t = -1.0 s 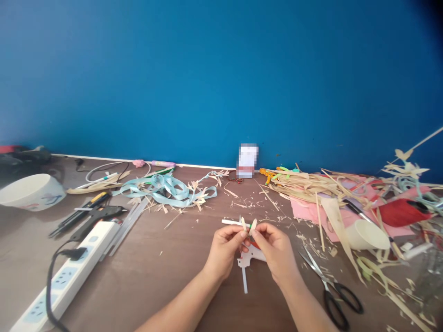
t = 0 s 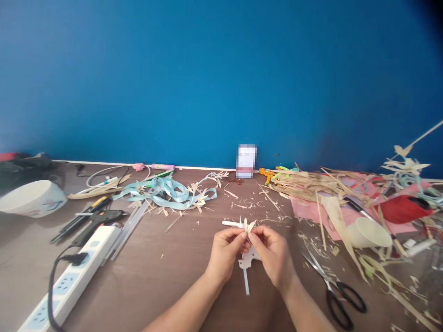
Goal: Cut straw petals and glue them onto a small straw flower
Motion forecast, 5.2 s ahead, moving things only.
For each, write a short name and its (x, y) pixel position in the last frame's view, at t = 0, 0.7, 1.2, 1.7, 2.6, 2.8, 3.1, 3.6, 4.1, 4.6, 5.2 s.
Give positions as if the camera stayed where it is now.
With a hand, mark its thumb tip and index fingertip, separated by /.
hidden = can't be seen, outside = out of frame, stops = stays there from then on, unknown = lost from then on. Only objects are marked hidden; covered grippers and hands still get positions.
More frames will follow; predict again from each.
white hot glue gun: (247, 258) (247, 258) (247, 252) (249, 249) (271, 230) (274, 228) (278, 237) (273, 241) (269, 243) (268, 249) (259, 265)
small straw flower: (248, 227) (248, 227) (239, 219) (223, 208) (232, 214) (230, 213) (233, 216) (237, 218) stops
left hand: (248, 233)/(251, 233) (249, 234)/(250, 235) (240, 226)/(240, 228) (225, 214)/(225, 216) (233, 218)/(233, 220) (232, 218)/(232, 220) (235, 220)/(236, 224) (239, 223)/(240, 226) (238, 223)/(238, 228) stops
right hand: (248, 232)/(249, 240) (250, 233)/(250, 239) (260, 252)/(256, 243) (264, 257)/(254, 243) (274, 238)/(265, 237) (278, 233)/(267, 237) (281, 241)/(269, 242) (271, 247)/(267, 260) (267, 252)/(269, 265) (266, 258)/(264, 251) (272, 262)/(260, 254)

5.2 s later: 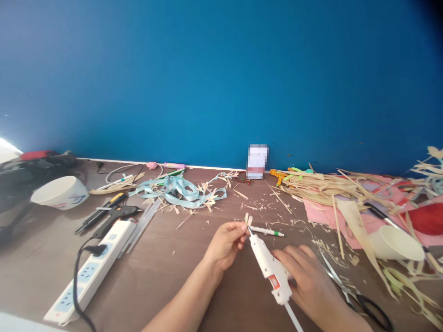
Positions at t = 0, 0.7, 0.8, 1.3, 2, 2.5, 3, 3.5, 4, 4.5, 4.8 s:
white hot glue gun: (272, 269) (275, 272) (276, 268) (274, 271) (276, 268) (275, 268) (276, 270) (279, 272) (276, 250) (263, 241) (264, 238)
left hand: (250, 226)/(249, 231) (249, 227)/(248, 231) (250, 227)/(249, 231) (249, 227)/(249, 231) (250, 228)/(250, 232) (250, 228)/(251, 233) (250, 228)/(251, 234) (250, 228)/(250, 233) (244, 222)/(244, 226) (251, 227)/(251, 230) (256, 233)/(256, 233)
right hand: (286, 268)/(272, 258) (288, 271)/(274, 259) (287, 269)/(275, 258) (288, 271)/(274, 260) (286, 269)/(275, 258) (285, 271)/(275, 258) (286, 271)/(275, 259) (286, 272)/(277, 260) (290, 263)/(280, 247) (277, 248)/(272, 235) (265, 236)/(261, 239)

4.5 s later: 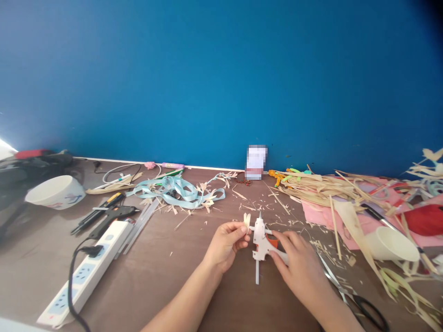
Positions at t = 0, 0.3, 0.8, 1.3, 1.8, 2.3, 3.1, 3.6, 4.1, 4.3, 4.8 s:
small straw flower: (246, 220) (253, 225) (254, 227) (253, 227) (250, 225) (250, 226) (255, 232) (255, 240) (254, 237) (256, 236) (254, 240)
left hand: (249, 227)/(250, 231) (255, 233)/(255, 234) (255, 234)/(257, 234) (253, 233)/(257, 234) (256, 232)/(257, 230) (255, 234)/(254, 232) (260, 244)/(261, 242) (259, 246)/(260, 246) (258, 242)/(258, 244) stops
right hand: (275, 249)/(270, 236) (263, 237)/(259, 240) (257, 235)/(257, 241) (257, 236)/(253, 242) (257, 237)/(252, 237) (258, 235)/(254, 240) (255, 240)/(257, 248) (256, 242)/(258, 249) (259, 239)/(256, 240) (267, 240)/(263, 237) (264, 241)/(259, 246)

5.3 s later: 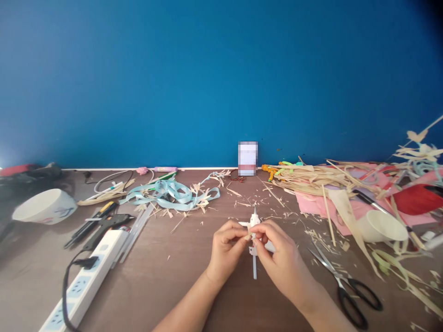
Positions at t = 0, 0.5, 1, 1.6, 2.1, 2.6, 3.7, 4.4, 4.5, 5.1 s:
white hot glue gun: (255, 234) (255, 234) (255, 234) (255, 234) (255, 234) (255, 234) (255, 242) (257, 245) (257, 245) (273, 234)
small straw flower: (249, 236) (249, 236) (250, 237) (244, 225) (239, 221) (230, 215) (228, 211) (233, 215) (235, 216) (241, 222)
left hand: (250, 236)/(254, 236) (251, 237)/(254, 237) (251, 238)/(254, 238) (246, 232)/(248, 234) (243, 228)/(244, 229) (235, 221)/(233, 224) (234, 218)/(235, 219) (237, 221)/(238, 220) (239, 222)/(239, 221) (244, 226)/(243, 227)
right hand: (260, 239)/(251, 235) (258, 238)/(252, 242) (259, 238)/(252, 243) (261, 242)/(253, 234) (272, 239)/(265, 232) (275, 238)/(269, 232) (269, 250)/(263, 234) (267, 249)/(264, 235) (268, 249)/(264, 234) (279, 230)/(272, 230)

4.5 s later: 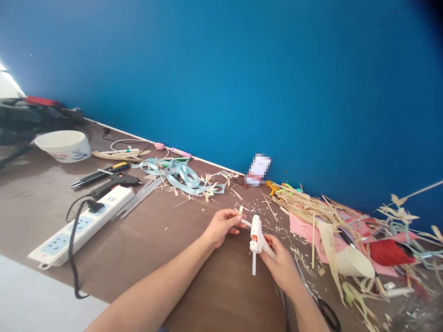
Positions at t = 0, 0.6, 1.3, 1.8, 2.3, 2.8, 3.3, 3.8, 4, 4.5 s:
white hot glue gun: (258, 238) (276, 231) (273, 229) (294, 228) (287, 239) (278, 242) (277, 244) stops
small straw flower: (240, 211) (243, 218) (245, 218) (238, 214) (241, 213) (245, 217) stops
left hand: (243, 216)/(241, 217) (246, 222)/(243, 223) (248, 224)/(247, 225) (241, 219)/(240, 219) (245, 218)/(243, 222) (248, 222)/(246, 224) (250, 223)/(248, 227) stops
right hand: (260, 248)/(259, 236) (275, 234)/(268, 234) (268, 233)/(262, 233) (285, 233)/(281, 231) (284, 243)/(270, 243) (278, 247)/(266, 253) (278, 248)/(264, 259) (276, 246)/(263, 258) (274, 247)/(262, 257) (273, 249)/(265, 263)

